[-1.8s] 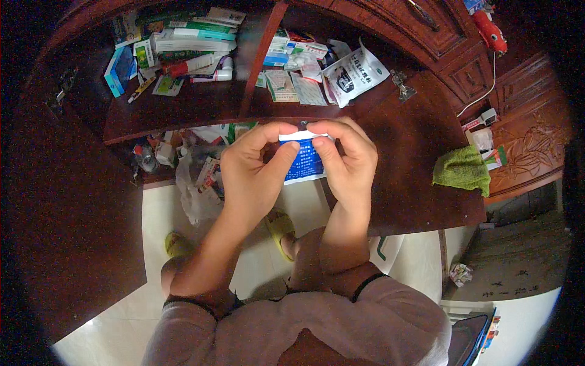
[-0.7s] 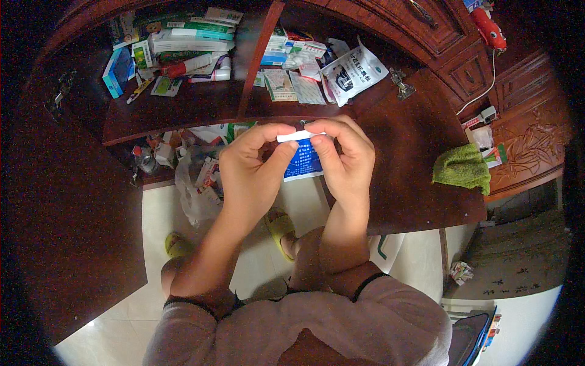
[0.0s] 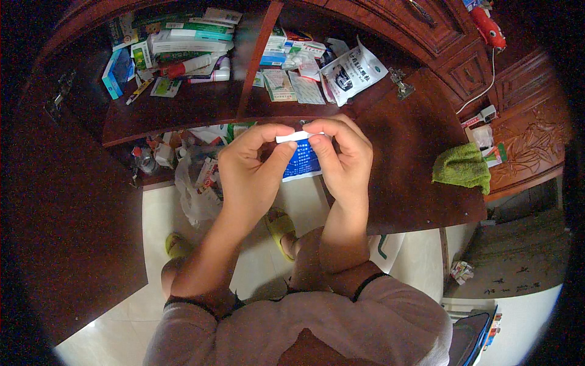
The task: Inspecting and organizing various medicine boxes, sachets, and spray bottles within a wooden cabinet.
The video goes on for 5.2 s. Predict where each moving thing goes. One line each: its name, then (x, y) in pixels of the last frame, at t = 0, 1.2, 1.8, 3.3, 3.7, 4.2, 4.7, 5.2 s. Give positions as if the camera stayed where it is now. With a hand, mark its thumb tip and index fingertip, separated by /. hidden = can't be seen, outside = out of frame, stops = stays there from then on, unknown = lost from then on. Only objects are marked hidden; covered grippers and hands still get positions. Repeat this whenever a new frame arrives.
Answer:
white spray bottle with red label: (197, 63) (197, 63) (197, 63) (197, 63) (197, 63) (231, 94) (283, 143) (301, 165)
red bottle cap: (173, 70) (173, 70) (173, 70) (173, 70) (173, 70) (163, 71) (323, 120) (396, 189)
right hand: (312, 134)/(310, 127) (313, 133)/(314, 120) (312, 133)/(312, 123) (225, 180)/(220, 170) (224, 153)/(223, 145) (186, 76)/(184, 62) (331, 116)/(308, 88) (370, 161)/(366, 129)

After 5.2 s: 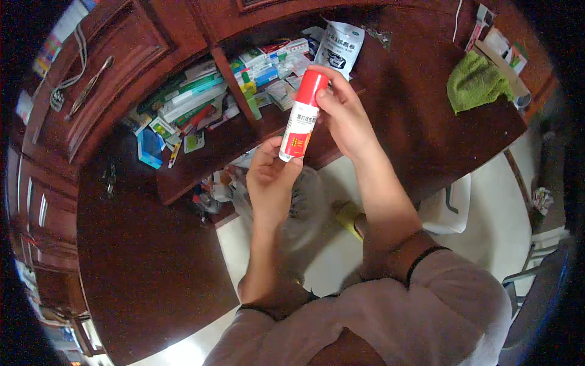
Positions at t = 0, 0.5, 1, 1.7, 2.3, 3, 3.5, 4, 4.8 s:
white spray bottle with red label: (298, 132) (296, 137) (290, 142) (294, 141) (294, 144) (297, 145) (297, 142) (296, 144) (291, 140)
red bottle cap: (312, 88) (309, 83) (286, 87) (287, 84) (280, 91) (279, 88) (291, 84) (293, 84) (287, 81)
left hand: (299, 159)/(286, 139) (270, 156)/(294, 149) (264, 161)/(296, 156) (270, 159)/(300, 156) (265, 159)/(300, 157) (282, 162)/(294, 153) (306, 170)/(284, 148) (306, 170)/(282, 149) (301, 166)/(280, 145)
right hand: (318, 90)/(310, 71) (314, 84)/(306, 73) (298, 83)/(286, 79) (297, 82)/(287, 77) (291, 85)/(284, 93) (295, 85)/(280, 83) (311, 75)/(282, 79) (312, 74)/(282, 79) (288, 88)/(272, 93)

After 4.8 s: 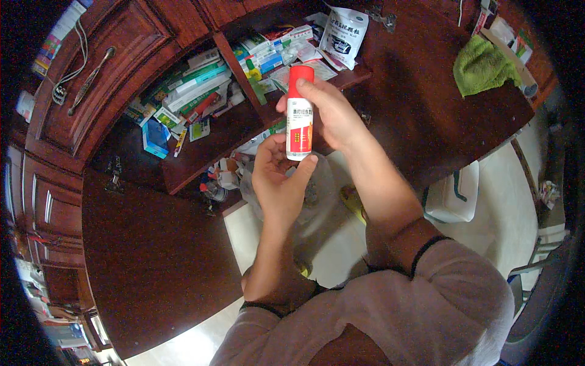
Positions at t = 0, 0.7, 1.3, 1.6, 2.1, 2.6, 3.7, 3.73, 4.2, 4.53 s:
white spray bottle with red label: (299, 128) (257, 175) (262, 152) (261, 146) (240, 164) (249, 165) (279, 142) (280, 141) (293, 160) (292, 156)
red bottle cap: (301, 81) (232, 164) (181, 181) (184, 183) (198, 161) (226, 155) (179, 184) (179, 183) (169, 184) (171, 183)
left hand: (311, 156)/(290, 137) (231, 153)/(229, 145) (155, 184)/(165, 172) (160, 185)/(172, 172) (181, 166)/(189, 153) (215, 150)/(216, 136) (155, 184)/(164, 171) (155, 185)/(164, 172) (147, 184)/(155, 170) (146, 184)/(155, 170)
right hand: (298, 81)/(280, 84) (245, 185)/(238, 151) (250, 165)/(248, 142) (255, 146)/(250, 130) (244, 182)/(227, 147) (242, 177)/(233, 138) (263, 140)/(252, 105) (263, 140)/(252, 103) (294, 169)/(282, 148) (291, 164)/(283, 148)

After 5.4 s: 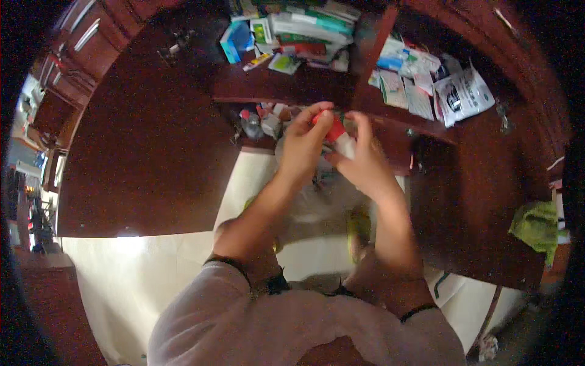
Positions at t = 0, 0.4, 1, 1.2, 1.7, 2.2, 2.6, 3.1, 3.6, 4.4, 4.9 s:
white spray bottle with red label: (346, 146) (368, 159) (369, 154) (365, 152) (361, 147) (334, 146) (339, 144) (346, 146) (351, 173) (334, 150) (321, 146)
red bottle cap: (331, 126) (284, 106) (273, 106) (276, 106) (294, 105) (307, 108) (320, 120) (329, 122) (336, 131) (267, 98) (291, 103)
left hand: (324, 111)/(328, 105) (260, 93)/(278, 90) (248, 91)/(267, 87) (249, 92)/(268, 89) (267, 95)/(287, 94) (311, 107)/(307, 90) (331, 124)/(324, 100) (328, 121)/(331, 101) (339, 135)/(340, 107) (257, 92)/(266, 81) (285, 100)/(287, 83)
right hand: (331, 154)/(350, 116) (387, 143)/(358, 96) (392, 125)/(344, 101) (389, 122)/(349, 110) (385, 119)/(349, 111) (326, 140)/(325, 124) (327, 140)/(337, 122) (330, 143)/(341, 110) (363, 140)/(332, 127) (343, 122)/(325, 107) (318, 141)/(317, 122)

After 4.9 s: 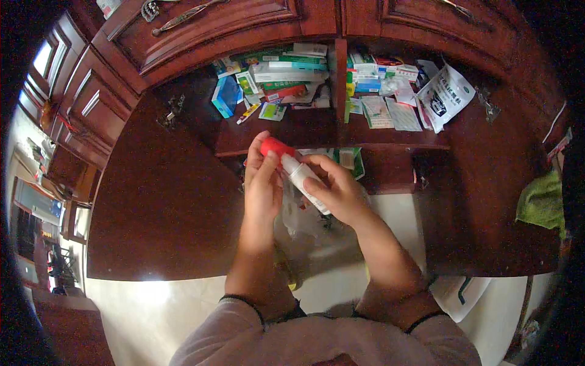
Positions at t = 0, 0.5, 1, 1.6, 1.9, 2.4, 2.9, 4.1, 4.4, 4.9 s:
white spray bottle with red label: (308, 186) (319, 182) (321, 186) (319, 186) (322, 191) (328, 194) (336, 192) hidden hidden hidden
red bottle cap: (276, 151) (293, 149) (298, 151) (299, 152) (302, 156) (309, 158) (324, 181) hidden hidden hidden
green and white sachet: (271, 112) (271, 112) (271, 112) (271, 112) (271, 112) (271, 112) (271, 112) (283, 143) (281, 134) (279, 159)
left hand: (270, 150)/(270, 134) (300, 171)/(283, 132) (323, 195)/(286, 131) (323, 195)/(288, 138) (327, 199)/(292, 141) (329, 201)/(298, 141) (299, 179)/(290, 153) (278, 211)/(270, 175) (248, 155)/(249, 149) (276, 165)/(285, 164)
right hand: (303, 182)/(302, 165) (321, 163)/(311, 151) (327, 160)/(310, 165) (323, 158)/(307, 164) (326, 161)/(311, 168) (330, 160)/(312, 171) (330, 182)/(335, 164) (291, 144)/(292, 137) (293, 130)/(290, 128) (310, 149)/(299, 142)

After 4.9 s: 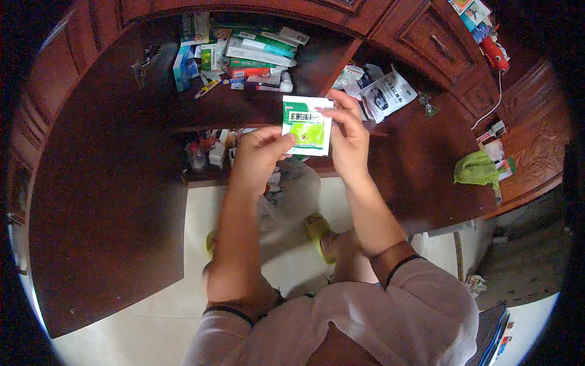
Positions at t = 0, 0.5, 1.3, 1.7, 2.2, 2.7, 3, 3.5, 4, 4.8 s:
green and white sachet: (306, 125) (325, 133) (385, 139) (398, 145) (401, 148) (397, 148) (396, 151) (396, 155) (396, 158) (361, 155)
left hand: (294, 133)/(297, 134) (308, 145)/(309, 144) (308, 141)/(313, 144) (308, 143)/(312, 146) (306, 144)/(311, 148) unknown
right hand: (329, 121)/(325, 112) (330, 134)/(327, 140) (371, 136)/(374, 150) (382, 141)/(386, 157) (385, 143)/(389, 161) (380, 144)/(385, 160) unknown

